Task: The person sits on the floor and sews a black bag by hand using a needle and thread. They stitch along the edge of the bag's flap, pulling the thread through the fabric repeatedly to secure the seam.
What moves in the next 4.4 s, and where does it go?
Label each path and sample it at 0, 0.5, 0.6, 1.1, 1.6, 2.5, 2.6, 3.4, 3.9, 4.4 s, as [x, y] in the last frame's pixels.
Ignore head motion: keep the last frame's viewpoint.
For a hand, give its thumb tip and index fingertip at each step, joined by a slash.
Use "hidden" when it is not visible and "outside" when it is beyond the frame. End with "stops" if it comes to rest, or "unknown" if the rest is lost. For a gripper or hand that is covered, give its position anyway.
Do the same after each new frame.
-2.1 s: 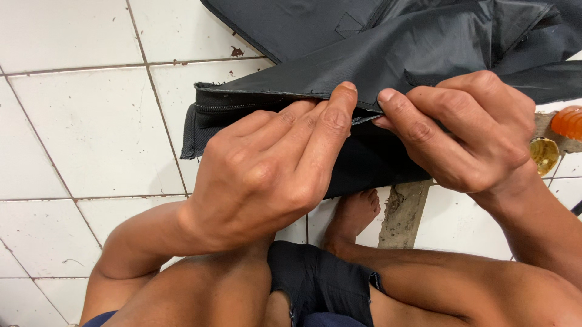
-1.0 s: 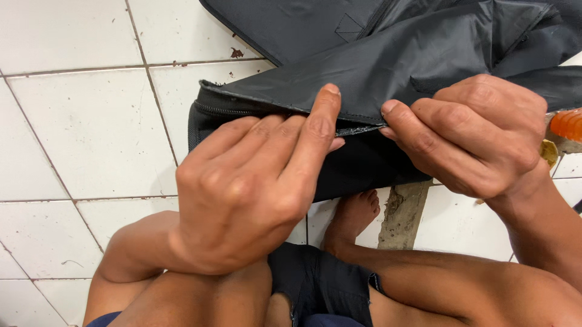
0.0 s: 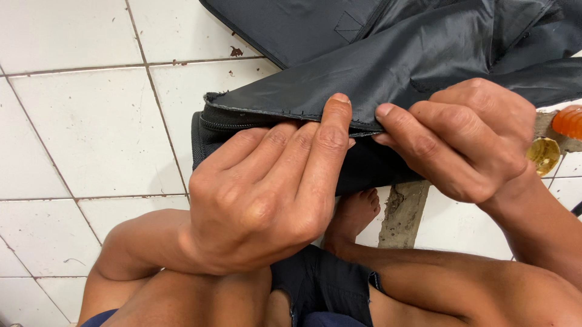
left hand: [347, 129]/[338, 98] [357, 144]/[376, 100] [352, 133]/[363, 98] [333, 128]/[327, 112] [315, 107]/[312, 115] [326, 113]/[327, 134] [329, 113]/[327, 138] [325, 109]/[329, 134] [341, 138]/[338, 136] [374, 192]/[343, 139]
right hand: [380, 118]/[385, 110] [391, 110]/[383, 115] [384, 118]/[382, 115] [381, 124]/[378, 120] [385, 125]/[377, 122] [390, 124]/[387, 126] [392, 127]/[386, 124] [393, 124]/[387, 121] [384, 128]/[377, 126] [349, 150]/[357, 131]

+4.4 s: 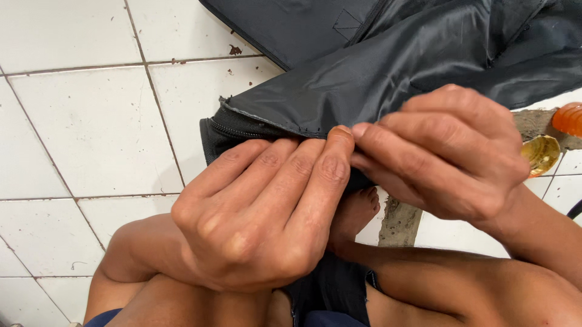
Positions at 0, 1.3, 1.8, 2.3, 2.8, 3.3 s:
black fabric bag with zipper and shiny lining: [411, 77] [409, 73] [396, 74] stops
left hand: [371, 186]/[340, 135] [305, 179]/[270, 163] [295, 179]/[284, 137] [292, 170]/[267, 165] [286, 163]/[275, 155] [282, 152]/[273, 160]
right hand: [348, 146]/[355, 127] [362, 147]/[362, 140] [345, 152]/[346, 145] [339, 149]/[336, 139] [323, 154]/[318, 137] [326, 143]/[323, 140]

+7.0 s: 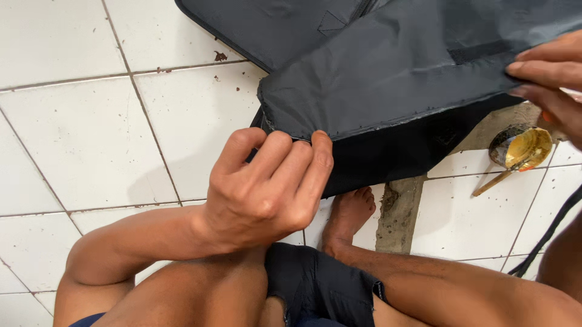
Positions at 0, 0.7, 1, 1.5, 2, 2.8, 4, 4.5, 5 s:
black fabric bag with zipper and shiny lining: [418, 77] [419, 77] [419, 79] [415, 75] [411, 72] [407, 66] stops
left hand: [318, 133]/[315, 146] [312, 131]/[311, 149] [319, 135]/[316, 148] [325, 138]/[319, 147] [321, 139]/[321, 142] [297, 129]/[311, 114] [304, 141]/[316, 122] [295, 147]/[304, 122] [303, 148]/[319, 134]
right hand: [521, 86]/[509, 67] [463, 96]/[469, 98] [410, 111]/[410, 118] [358, 128]/[357, 127] [336, 130]/[339, 134] [338, 133]/[336, 122] [328, 136]/[334, 139] [333, 132]/[334, 135] [347, 133]/[348, 137]

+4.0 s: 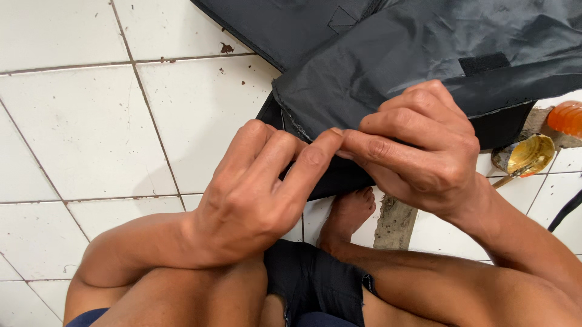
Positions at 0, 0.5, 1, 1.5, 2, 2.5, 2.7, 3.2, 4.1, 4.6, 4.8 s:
black fabric bag with zipper and shiny lining: [432, 69] [433, 70] [430, 69] [430, 69] [429, 70] [430, 73] [431, 74] [429, 73] [435, 76] [445, 83] [448, 84]
left hand: [319, 143]/[331, 123] [307, 147]/[320, 122] [316, 149]/[333, 136] [332, 128]/[331, 131] [333, 137]/[334, 143] [326, 139]/[334, 149] [331, 136]/[333, 149] [332, 138]/[333, 140] [351, 161]/[350, 166] [380, 184]/[377, 184] [383, 187]/[378, 188]
right hand: [341, 137]/[346, 140] [346, 134]/[346, 136] [360, 134]/[360, 139] [359, 141]/[361, 139] [361, 147]/[363, 138] [358, 152]/[358, 141] [346, 154]/[352, 140] [354, 150]/[358, 141] [370, 172]/[368, 158] [382, 192]/[397, 184] [386, 202]/[399, 185]

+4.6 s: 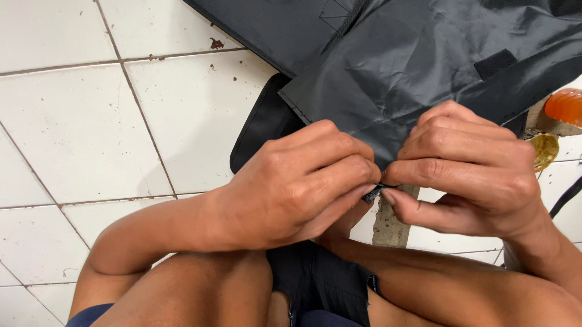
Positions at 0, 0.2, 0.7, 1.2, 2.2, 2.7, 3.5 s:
black fabric bag with zipper and shiny lining: [436, 71] [441, 73] [443, 80] [438, 80] [450, 73] [450, 75] [453, 78]
left hand: [372, 179]/[369, 178] [376, 182]/[371, 183] [377, 193]/[386, 176] [380, 174]/[374, 180] [406, 185]/[430, 173] [411, 211]/[426, 181] [407, 196]/[427, 182]
right hand: [375, 186]/[390, 178] [380, 197]/[393, 179] [391, 202]/[400, 190] [390, 196]/[406, 187] [420, 196]/[427, 180] [416, 195]/[428, 189] [410, 190]/[427, 189]

